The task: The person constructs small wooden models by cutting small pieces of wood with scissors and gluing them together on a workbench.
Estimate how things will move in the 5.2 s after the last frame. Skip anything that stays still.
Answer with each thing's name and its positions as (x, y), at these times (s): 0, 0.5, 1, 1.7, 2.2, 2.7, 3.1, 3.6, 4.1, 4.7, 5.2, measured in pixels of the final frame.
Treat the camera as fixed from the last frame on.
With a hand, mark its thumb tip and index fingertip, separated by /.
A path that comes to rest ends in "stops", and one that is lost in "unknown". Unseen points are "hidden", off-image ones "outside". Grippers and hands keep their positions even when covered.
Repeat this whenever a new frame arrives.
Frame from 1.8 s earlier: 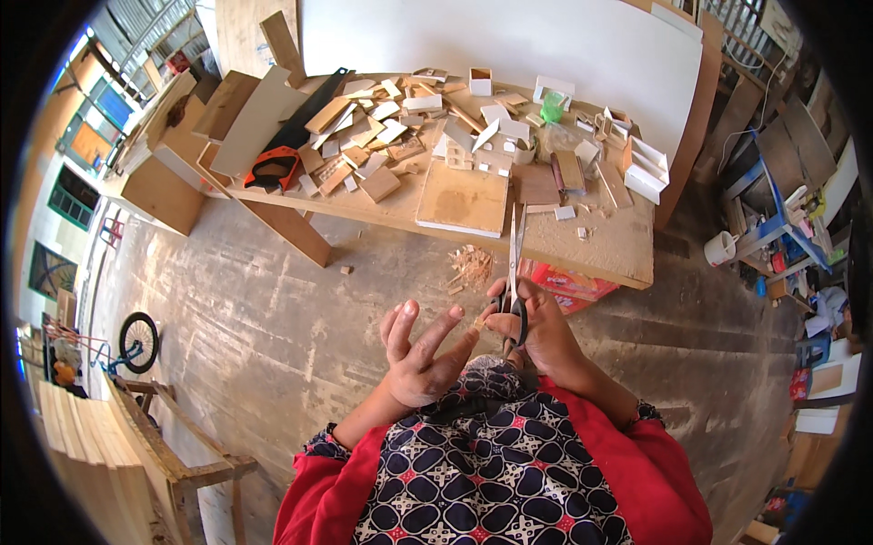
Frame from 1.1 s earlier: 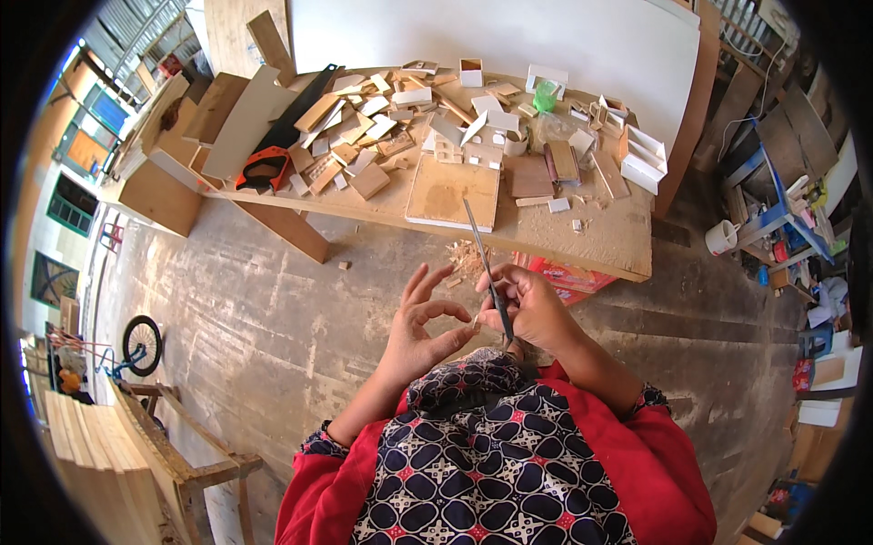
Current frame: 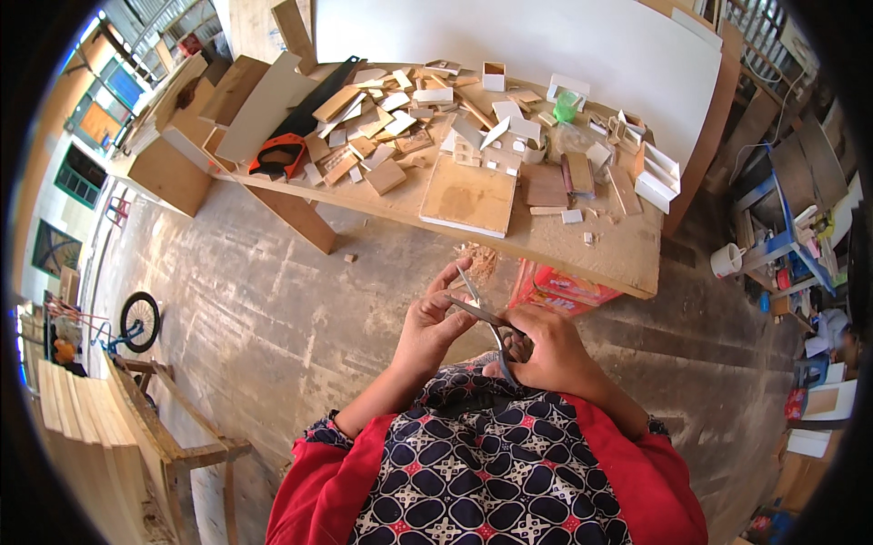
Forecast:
black-handled scissors: (491, 322) (497, 324) (614, 221) stops
thin white wood strip: (472, 305) (475, 310) (471, 309) (474, 292) (443, 286) (457, 309) (453, 314) (504, 265) (540, 210) (536, 202) (544, 195)
wooden glue applicator stick: (574, 101) (574, 101) (574, 101) (574, 101) (574, 101) (574, 101) (574, 101) (574, 101) (574, 101) (572, 109) (594, 89)
left hand: (474, 316)/(478, 305) (479, 321)/(479, 317) (474, 317)/(472, 315) (475, 302)/(474, 298) (447, 295)/(447, 284) (450, 315)/(438, 286) (447, 315)/(436, 288) (499, 272)/(487, 247) (538, 213)/(522, 196) (535, 206)/(519, 193) (543, 198)/(525, 185)
right hand: (488, 369)/(502, 321) (489, 362)/(510, 332) (605, 243)/(625, 221) (490, 302)/(491, 298) (488, 297)/(489, 288) (480, 327)/(473, 313) (474, 331)/(466, 321) (517, 266)/(521, 252) (592, 122)/(598, 112) (568, 109)/(570, 107) (608, 88)/(602, 89)

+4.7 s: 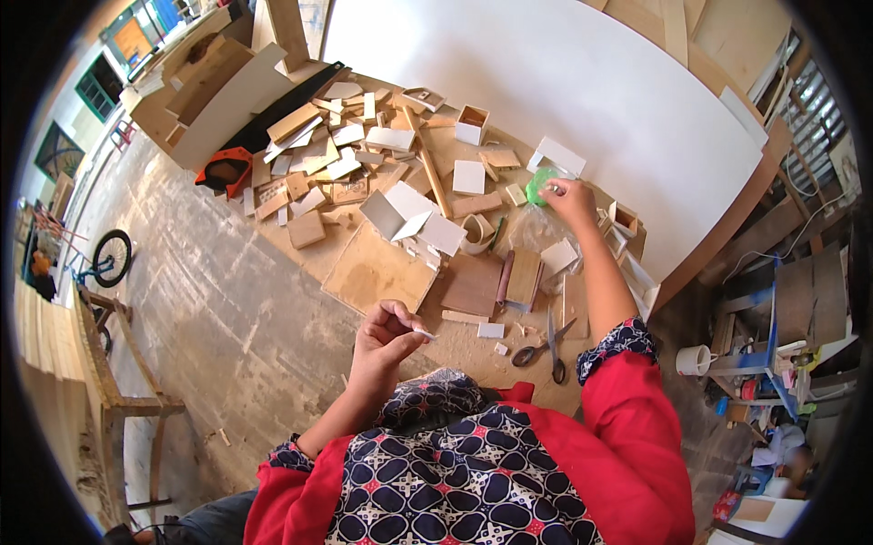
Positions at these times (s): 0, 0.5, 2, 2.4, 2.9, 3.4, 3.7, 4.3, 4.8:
thin white wood strip: (423, 332) (431, 331) (446, 331) (447, 332) (429, 315) (434, 261) (439, 248) (430, 257) (428, 258)
wooden glue applicator stick: (552, 188) (578, 182) (495, 322) (498, 322) (573, 189) (550, 178) stops
left hand: (419, 337)/(406, 316) (427, 335)/(413, 313) (443, 338)/(422, 316) (443, 337)/(422, 315) (421, 317)/(407, 306) (428, 264)/(412, 264) (434, 249)/(417, 248) (429, 246)/(416, 247) (427, 245)/(415, 247)
right hand: (548, 187)/(552, 184) (598, 184)/(591, 182) (526, 307)/(519, 298) (528, 308)/(520, 299) (591, 191)/(586, 188) (556, 174)/(570, 153) (572, 201)/(580, 182) (591, 237)/(595, 224) (587, 249)/(590, 241)

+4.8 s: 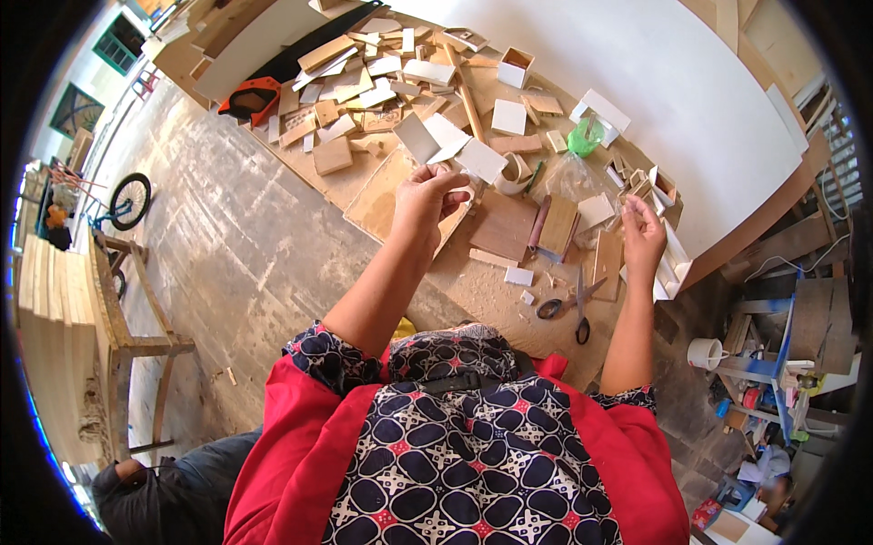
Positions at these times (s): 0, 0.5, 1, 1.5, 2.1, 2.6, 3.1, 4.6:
left hand: (460, 176)/(447, 176) (452, 175)/(451, 174) (461, 175)/(446, 178) (463, 176)/(451, 177) (461, 176)/(450, 177) (463, 175)/(451, 179) (445, 174)/(448, 177) (428, 272)/(443, 275)
right hand: (626, 207)/(629, 199) (625, 213)/(627, 205) (624, 216)/(625, 209) (599, 217)/(601, 209) (492, 187)/(493, 188) (489, 183)/(489, 183) (490, 185)/(492, 185) (570, 326)/(562, 322)

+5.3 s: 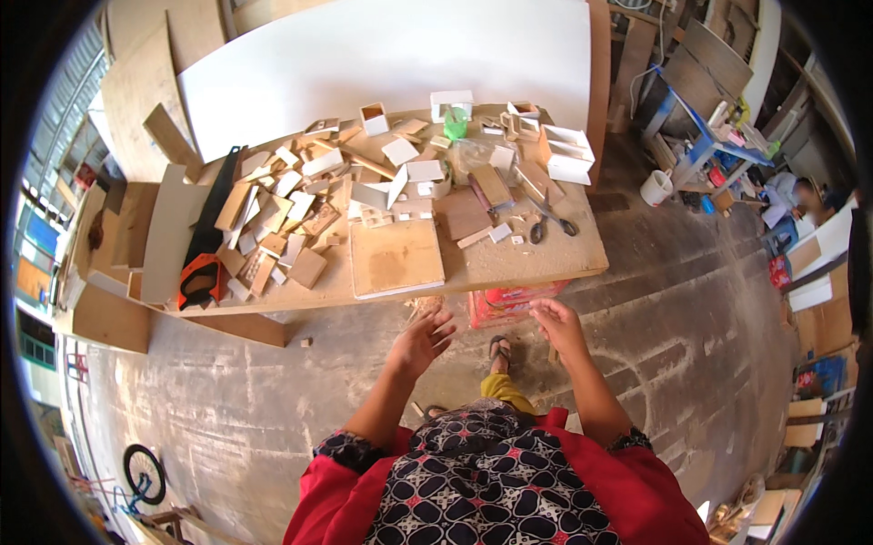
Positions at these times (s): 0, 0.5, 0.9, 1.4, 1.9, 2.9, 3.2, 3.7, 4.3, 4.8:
small white rectangular wood piece: (501, 233) (501, 233) (502, 234) (506, 232) (510, 230) (517, 234) (482, 247) (487, 236) (512, 241) (485, 234)
left hand: (430, 317)/(438, 312) (413, 367)/(413, 372) (473, 296)/(477, 307) (508, 279)/(507, 281) (461, 290)/(466, 306) (466, 318)/(465, 321) (461, 289)/(465, 284) (486, 251)/(487, 247) (503, 240)/(516, 250) (484, 248)/(485, 253)
right hand: (534, 310)/(532, 305) (518, 245)/(518, 231) (500, 244)/(498, 232) (494, 237)/(489, 228) (506, 243)/(506, 225) (532, 233)/(529, 231) (500, 252)/(499, 247) (501, 262)/(501, 256) (513, 248)/(510, 245) (547, 238)/(551, 216)

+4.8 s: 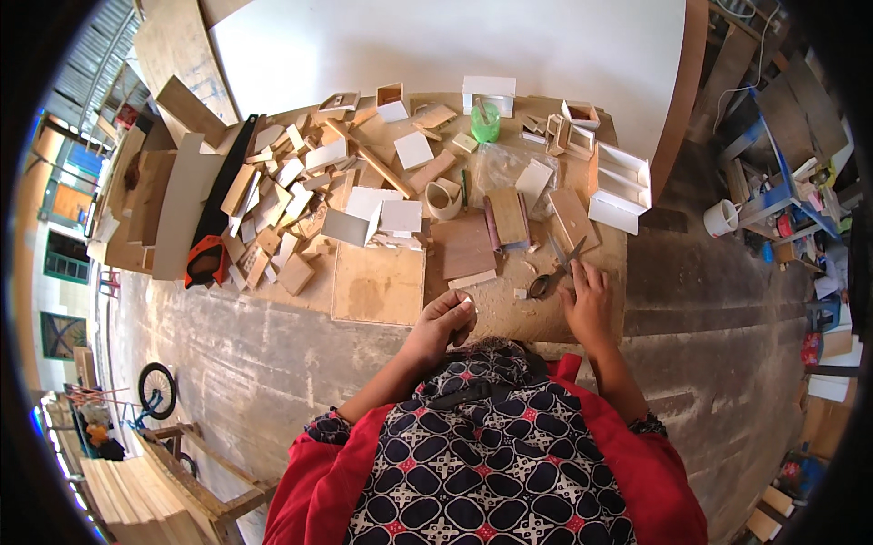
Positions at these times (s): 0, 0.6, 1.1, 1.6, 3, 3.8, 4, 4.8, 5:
black-handled scissors: (562, 270) (562, 277) (576, 284) (583, 292) (505, 345) (512, 343) (518, 342) (526, 321) (527, 314)
small white rectangular wood piece: (467, 300) (465, 307) (459, 302) (470, 304) (486, 314) (498, 322) (501, 319) (508, 303) (507, 298)
left hand: (470, 304)/(471, 310) (465, 308)/(472, 315) (456, 307)/(466, 309) (468, 309)/(476, 310) (484, 322)/(484, 332) (497, 328)/(498, 338) (501, 327)/(501, 337) (515, 310)/(517, 320) (514, 304)/(516, 315)
right hand: (563, 289)/(577, 264) (551, 288)/(571, 258) (575, 310)/(588, 293) (584, 315)/(597, 298) (497, 377)/(508, 334) (496, 375)/(511, 342) (501, 372)/(516, 345) (513, 348)/(532, 334) (513, 344)/(534, 329)

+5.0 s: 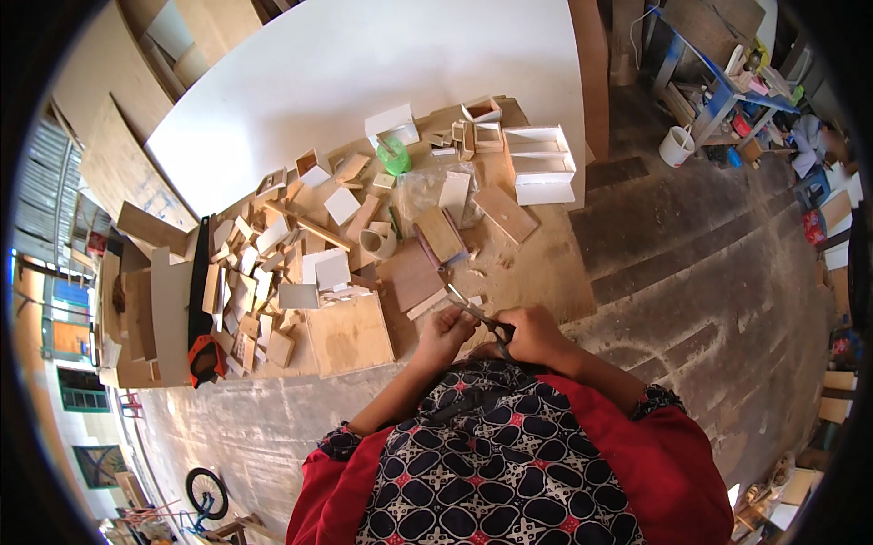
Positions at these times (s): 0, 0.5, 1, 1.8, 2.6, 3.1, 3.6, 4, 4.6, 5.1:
black-handled scissors: (484, 319) (493, 308) (495, 307) (502, 284) hidden hidden hidden hidden hidden hidden
small white rectangular wood piece: (464, 309) hidden hidden (452, 264) (480, 282) (480, 282) (480, 286) (482, 289) (476, 279) (474, 282)
left hand: (471, 313)/(478, 323) (455, 301)/(456, 294) (477, 301)/(478, 299) (448, 271)/(450, 267) (475, 292)/(466, 284) (470, 287)/(465, 281) (473, 290)/(469, 284) (474, 292)/(471, 289) (467, 286)/(465, 282) (469, 289)/(463, 288)
right hand: (483, 351)/(501, 329) (505, 327)/(511, 310) (518, 317)/(512, 305) (530, 294)/(528, 275) (485, 275)/(477, 279) (489, 270)/(483, 274) (492, 271)/(488, 274) (491, 283)/(487, 278) (486, 276)/(481, 281) (482, 281)/(479, 279)

